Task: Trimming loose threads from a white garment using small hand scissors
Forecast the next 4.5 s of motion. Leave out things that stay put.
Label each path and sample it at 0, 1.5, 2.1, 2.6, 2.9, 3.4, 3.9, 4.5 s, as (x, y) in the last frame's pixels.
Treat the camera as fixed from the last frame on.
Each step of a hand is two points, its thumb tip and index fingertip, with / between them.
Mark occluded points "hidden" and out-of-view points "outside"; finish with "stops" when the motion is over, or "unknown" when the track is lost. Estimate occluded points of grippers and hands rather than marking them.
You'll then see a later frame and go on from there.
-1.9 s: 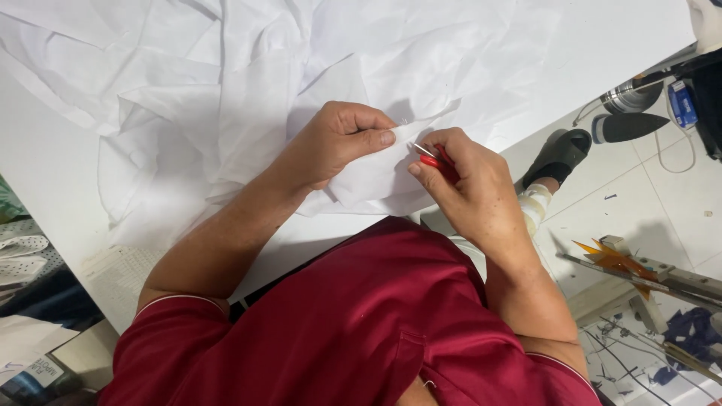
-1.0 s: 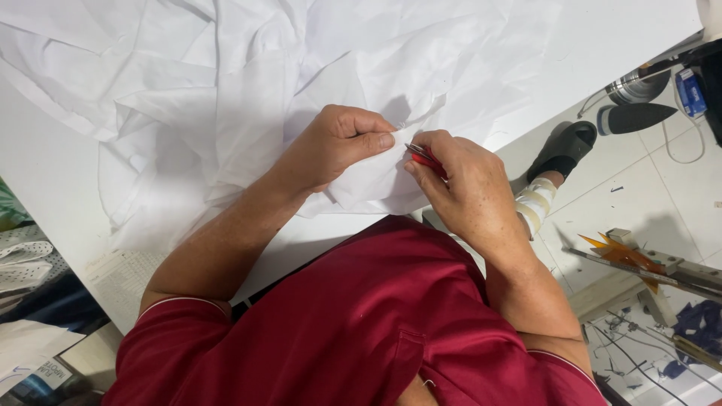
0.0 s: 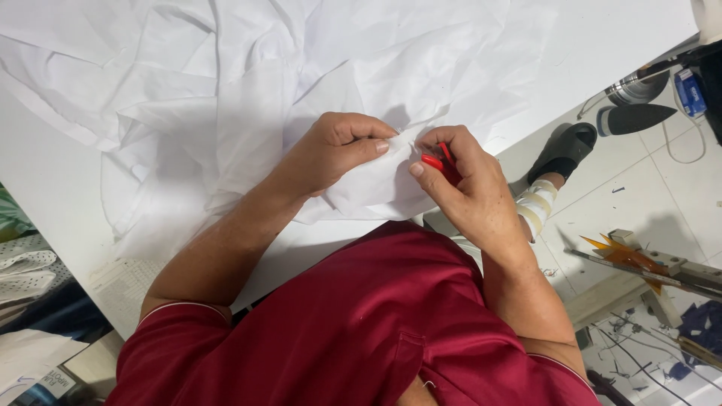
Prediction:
red thread snips: (440, 162) (425, 167) (427, 164) (425, 173) (448, 167) (464, 147) (490, 135) (429, 165)
left hand: (391, 142)/(402, 148) (390, 147)/(399, 152) (389, 151)/(398, 152) (388, 156)/(388, 162) (387, 158)/(393, 161) (382, 155)/(399, 154) (389, 143)/(399, 148) (391, 141)/(401, 150)
right hand: (417, 163)/(422, 148) (407, 165)/(409, 153) (408, 167)/(412, 150) (407, 173)/(419, 145) (431, 163)/(446, 128) (438, 142)/(448, 108) (468, 135)/(488, 107) (414, 165)/(417, 146)

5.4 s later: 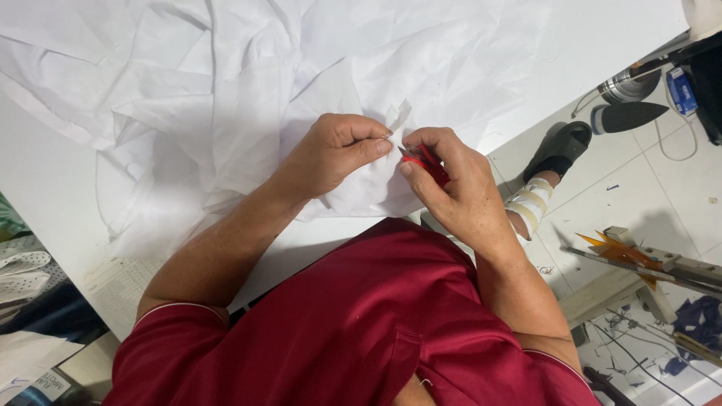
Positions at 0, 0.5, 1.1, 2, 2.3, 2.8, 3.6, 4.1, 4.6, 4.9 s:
red thread snips: (423, 162) (422, 164) (424, 162) (471, 145) (456, 148) (456, 158) (420, 169) stops
left hand: (387, 144)/(396, 156) (386, 142)/(395, 153) (388, 143)/(396, 155) (392, 154)/(402, 157) (380, 159)/(397, 162) (371, 152)/(389, 152) (385, 141)/(390, 155) stops
right hand: (408, 164)/(407, 146) (408, 164)/(407, 144) (411, 160)/(415, 133) (440, 146)/(455, 91) (430, 147)/(431, 118) (423, 152)/(434, 140) (415, 166)/(413, 153) (406, 165)/(404, 149) stops

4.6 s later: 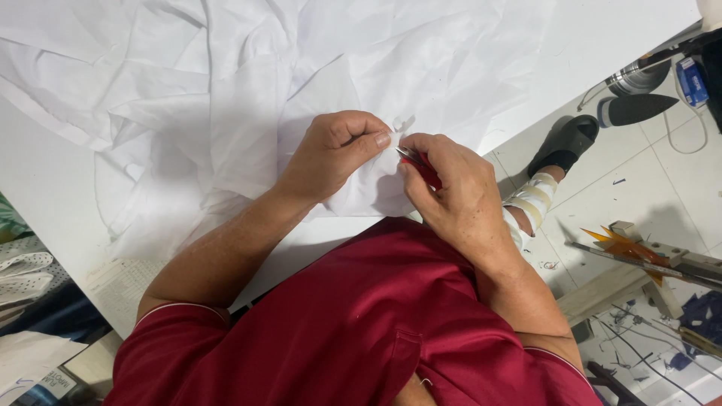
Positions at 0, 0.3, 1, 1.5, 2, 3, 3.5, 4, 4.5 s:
red thread snips: (420, 166) (420, 165) (417, 165) (415, 162) (420, 168) (466, 141) (454, 142) (468, 147) (428, 162)
left hand: (387, 136)/(390, 155) (387, 136)/(390, 154) (387, 132)/(391, 148) (387, 132)/(392, 146) (385, 131)/(391, 143) (387, 133)/(393, 142) (394, 143)/(399, 148) (391, 136)/(401, 139) (392, 137)/(402, 140)
right hand: (406, 161)/(404, 145) (406, 160)/(403, 144) (403, 160)/(401, 145) (402, 160)/(400, 134) (407, 151)/(409, 119) (440, 133)/(446, 84) (418, 137)/(421, 98) (452, 140)/(462, 113) (416, 162)/(414, 137)

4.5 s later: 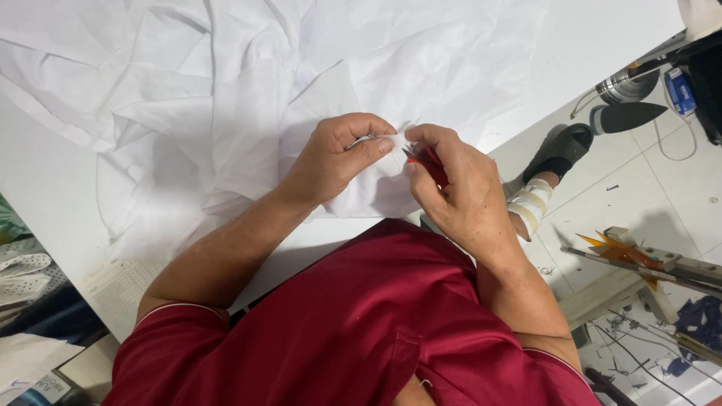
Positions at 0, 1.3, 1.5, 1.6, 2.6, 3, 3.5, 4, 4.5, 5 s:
red thread snips: (426, 164) (418, 168) (422, 171) (427, 157) (436, 175) (439, 146) (456, 153) (461, 147) (459, 150) (424, 164)
right hand: (415, 163)/(413, 139) (409, 164)/(412, 129) (411, 163)/(413, 127) (414, 157)/(419, 123) (425, 159)/(431, 123) (430, 155)/(433, 121) (427, 156)/(435, 90) (432, 139)/(452, 92) (439, 144)/(464, 104) (410, 166)/(418, 122)

